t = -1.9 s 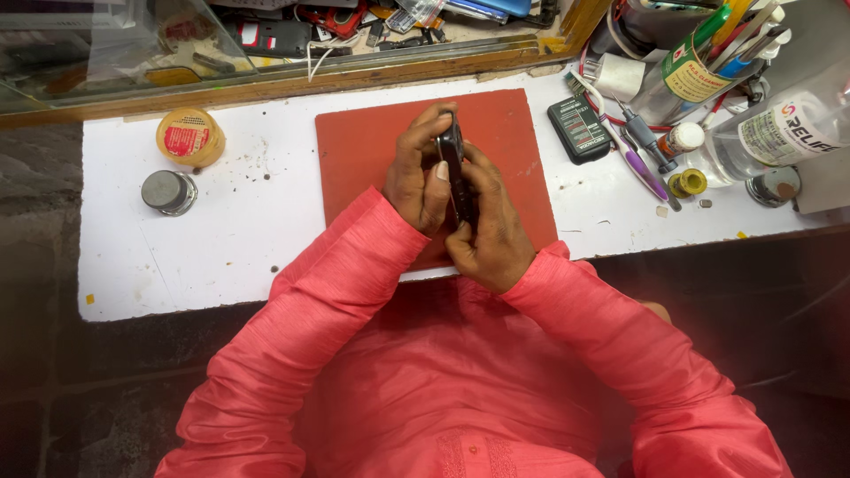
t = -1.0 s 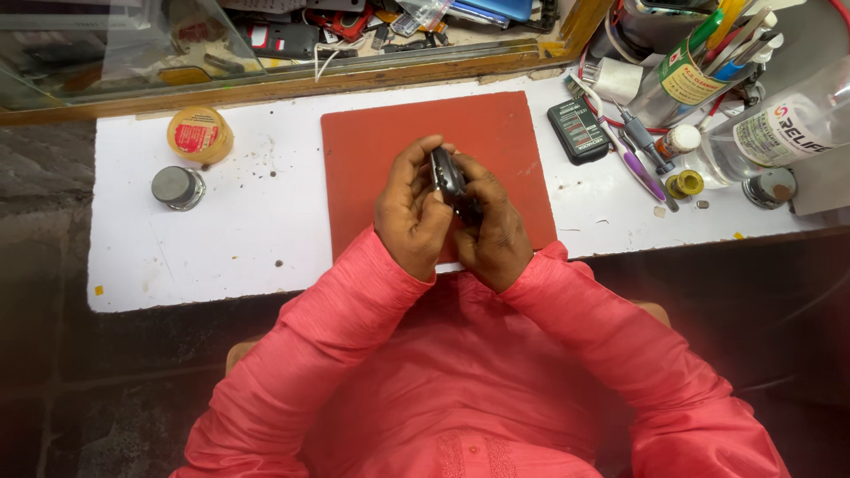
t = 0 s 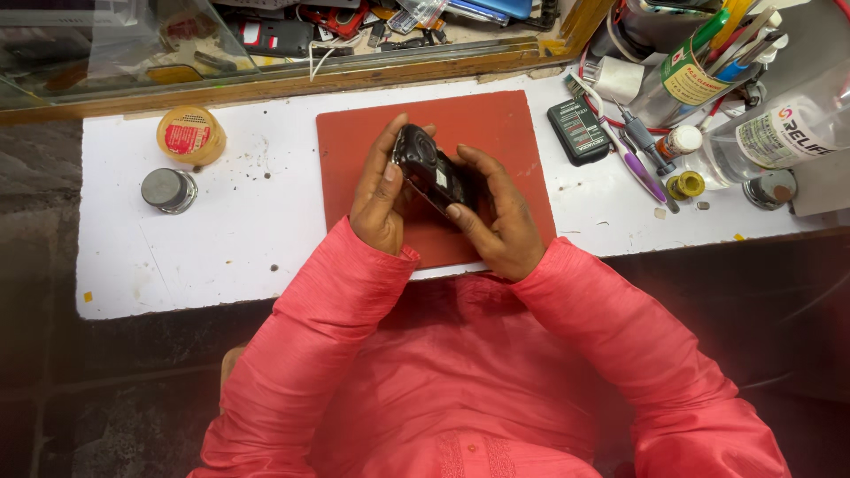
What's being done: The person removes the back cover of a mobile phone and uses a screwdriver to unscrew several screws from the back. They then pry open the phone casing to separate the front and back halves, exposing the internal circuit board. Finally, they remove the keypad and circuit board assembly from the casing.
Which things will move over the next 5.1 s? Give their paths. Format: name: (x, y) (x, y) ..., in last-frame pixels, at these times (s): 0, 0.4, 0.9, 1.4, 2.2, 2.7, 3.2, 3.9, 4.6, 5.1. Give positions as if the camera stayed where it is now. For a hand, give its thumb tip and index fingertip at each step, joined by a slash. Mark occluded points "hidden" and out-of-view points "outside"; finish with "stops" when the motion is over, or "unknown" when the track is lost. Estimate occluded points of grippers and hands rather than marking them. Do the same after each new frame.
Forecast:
silver phone front cover with keypad: (425, 185) (426, 186) (429, 182) (427, 177) (407, 186) (375, 191) (198, 235) (384, 197) (383, 185) (375, 182)
black phone back housing: (436, 170) (439, 172) (451, 159) (459, 156) (472, 152) (473, 152) (463, 157) (467, 157) (463, 163) (467, 145)
green phone circuit board: (438, 175) (447, 178) (454, 166) (459, 156) (472, 152) (473, 152) (462, 157) (467, 158) (463, 164) (462, 143)
left hand: (390, 163)/(402, 117) (395, 167)/(402, 120) (400, 172)/(402, 123) (387, 161)/(398, 120) (374, 143)/(380, 140) (324, 150)/(332, 151) (114, 200)/(124, 198) (352, 152)/(356, 132) (351, 144)/(348, 133) (345, 153)/(348, 128)
right hand: (451, 211)/(463, 151) (451, 213)/(461, 149) (482, 192)/(471, 147) (492, 173)/(473, 150) (506, 165)/(486, 143) (510, 163)/(490, 143) (498, 158)/(480, 139) (490, 161)/(486, 130) (485, 167)/(484, 133) (555, 142)/(555, 125)

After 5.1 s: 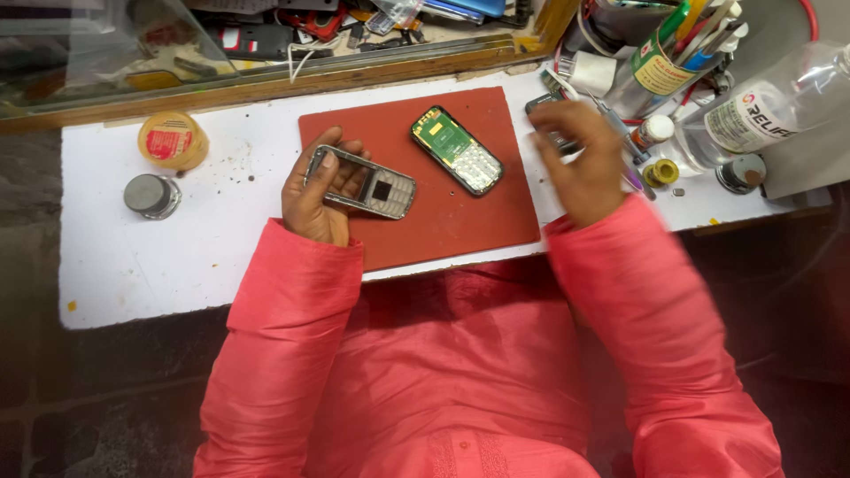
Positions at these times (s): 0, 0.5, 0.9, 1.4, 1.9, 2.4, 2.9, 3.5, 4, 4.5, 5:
silver phone front cover with keypad: (361, 183) (371, 189) (379, 190) (391, 190) stops
grey precision screwdriver: (619, 129) (618, 123) (648, 81) (416, 184) (391, 174) (390, 174) (394, 173) (388, 170) (371, 169) (383, 171) (382, 173)
left hand: (330, 155)/(332, 130) (347, 159)/(353, 150) (344, 161)/(360, 152) (358, 164)/(372, 151) (363, 163)/(377, 150) (363, 163)/(377, 149) (364, 163)/(378, 150) (365, 163)/(379, 150) (362, 164)/(375, 153) (364, 169)/(378, 156) (362, 163)/(374, 149)
right hand: (537, 138)/(536, 122) (623, 133)/(627, 106) (654, 106)/(659, 73) (436, 198)/(439, 175) (410, 184)/(412, 164) (408, 185)/(411, 158) (407, 183)/(414, 155) (399, 176)/(411, 155) (390, 177)/(398, 162) (388, 179)/(403, 149) (395, 179)/(405, 155)

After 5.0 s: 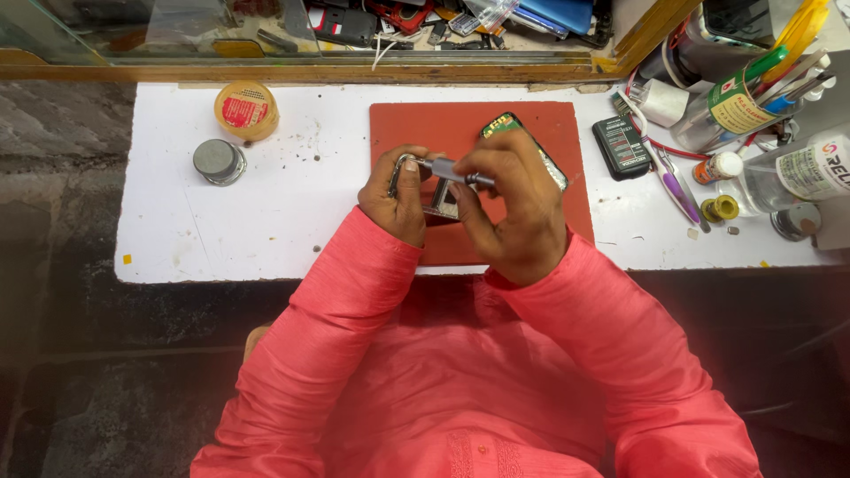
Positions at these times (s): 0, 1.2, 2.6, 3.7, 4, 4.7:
silver phone front cover with keypad: (434, 190) (431, 186) (247, 205) (328, 159) (318, 155) (325, 161)
grey precision screwdriver: (452, 170) (479, 171) (617, 188) (607, 182) (606, 175) hidden
left hand: (409, 159)/(422, 146) (396, 156)/(410, 146) (277, 136)/(269, 154) (358, 190)/(348, 153) (326, 200)/(329, 170) (379, 240)/(374, 207)
right hand: (449, 178)/(466, 156) (471, 185)/(492, 161) (600, 194)/(624, 187) (590, 186)/(610, 184) (590, 184)/(611, 182) (554, 130)/(550, 121)

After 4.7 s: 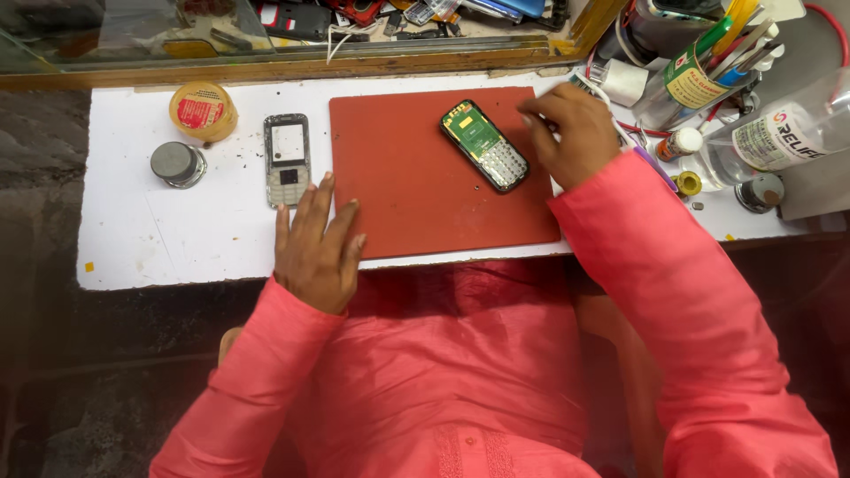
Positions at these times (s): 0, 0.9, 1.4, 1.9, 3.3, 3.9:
black phone back housing: (483, 146) (483, 146) (483, 146) (483, 146) (446, 186) (447, 186)
green phone circuit board: (483, 146) (483, 146) (483, 146) (483, 146) (446, 184) (446, 184)
left hand: (358, 236)/(351, 203) (372, 255)/(363, 227) (369, 264)/(356, 233) (359, 262)/(351, 238) (435, 222)/(419, 152) (436, 226)/(421, 158)
right hand: (526, 116)/(521, 108) (322, 158)/(321, 144) (229, 198)/(226, 189) (499, 192)/(507, 182) (471, 218)/(466, 171) (493, 202)/(472, 180)

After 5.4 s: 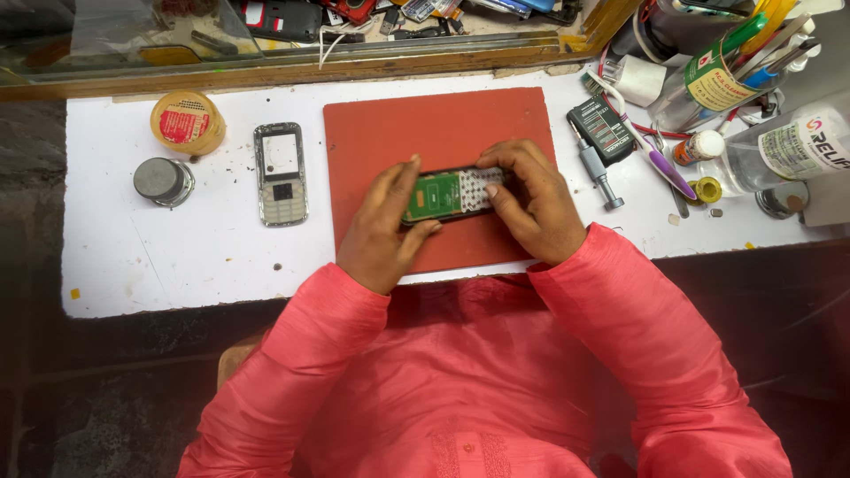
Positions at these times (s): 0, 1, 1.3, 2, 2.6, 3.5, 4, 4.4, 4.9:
black phone back housing: (452, 198) (445, 193) (445, 191) (446, 190) (448, 193) (438, 188) (431, 193) (432, 186) (299, 167)
green phone circuit board: (453, 193) (445, 187) (445, 184) (447, 181) (455, 183) (465, 173) (473, 177) (489, 160) (508, 157)
left hand: (437, 225)/(415, 156) (431, 216)/(407, 151) (429, 213)/(407, 151) (430, 213)/(410, 147) (434, 214)/(412, 145) (409, 196)/(402, 166) (408, 194)/(406, 177) (404, 186)/(399, 169) (271, 133)/(265, 112)
right hand: (491, 188)/(485, 166) (490, 202)/(477, 173) (484, 205)/(469, 164) (494, 203)/(470, 157) (487, 208)/(473, 170) (514, 192)/(495, 165) (531, 175)/(496, 175) (553, 157)/(512, 167) (574, 144)/(534, 154)

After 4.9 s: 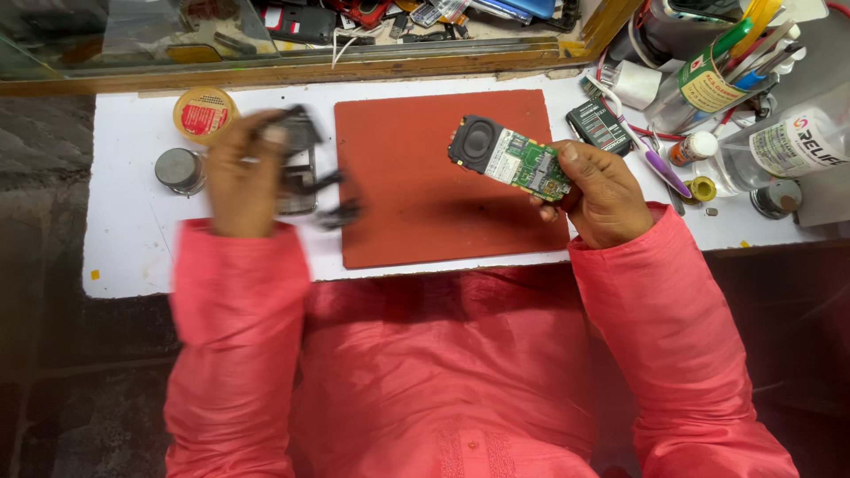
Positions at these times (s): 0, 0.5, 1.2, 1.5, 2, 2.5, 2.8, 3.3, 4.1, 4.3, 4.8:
black phone back housing: (309, 166) (274, 174) (285, 174) stops
green phone circuit board: (511, 159) (494, 176) (475, 199) (461, 192) (428, 170) (432, 177) (433, 180) (432, 183) (447, 193) stops
left hand: (283, 133)/(278, 113) (260, 131)/(240, 110) (440, 231)/(430, 167) (426, 224)/(412, 168) (400, 210)/(380, 156) (408, 216)/(388, 162) (408, 217)/(392, 164) (406, 216)/(392, 165) (414, 225)/(404, 169) stops
right hand: (575, 148)/(537, 158) (542, 158)/(518, 182) (517, 174)/(496, 197) (526, 165)/(500, 191) (478, 211)/(482, 207) (478, 212)/(488, 206) (515, 204)/(526, 199) (620, 197)/(622, 193) (501, 183)/(496, 176) stops

